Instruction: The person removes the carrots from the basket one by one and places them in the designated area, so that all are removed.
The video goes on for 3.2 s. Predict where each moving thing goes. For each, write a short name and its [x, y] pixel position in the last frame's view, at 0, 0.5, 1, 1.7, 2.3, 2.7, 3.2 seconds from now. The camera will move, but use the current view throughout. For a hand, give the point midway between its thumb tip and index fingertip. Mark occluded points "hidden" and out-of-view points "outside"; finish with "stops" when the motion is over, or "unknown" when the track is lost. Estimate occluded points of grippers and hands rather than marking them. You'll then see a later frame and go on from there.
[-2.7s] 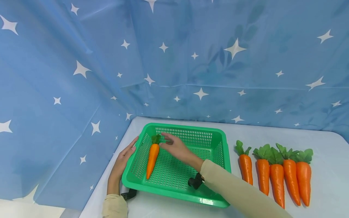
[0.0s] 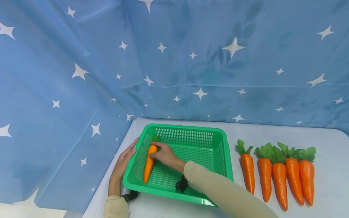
orange carrot with green leaves: [151, 159] [151, 156] [156, 154] [172, 151] [186, 148] [202, 146] [225, 145]
right hand: [151, 150] [152, 146] [157, 144] [172, 139] [186, 136] [202, 132] [222, 130]

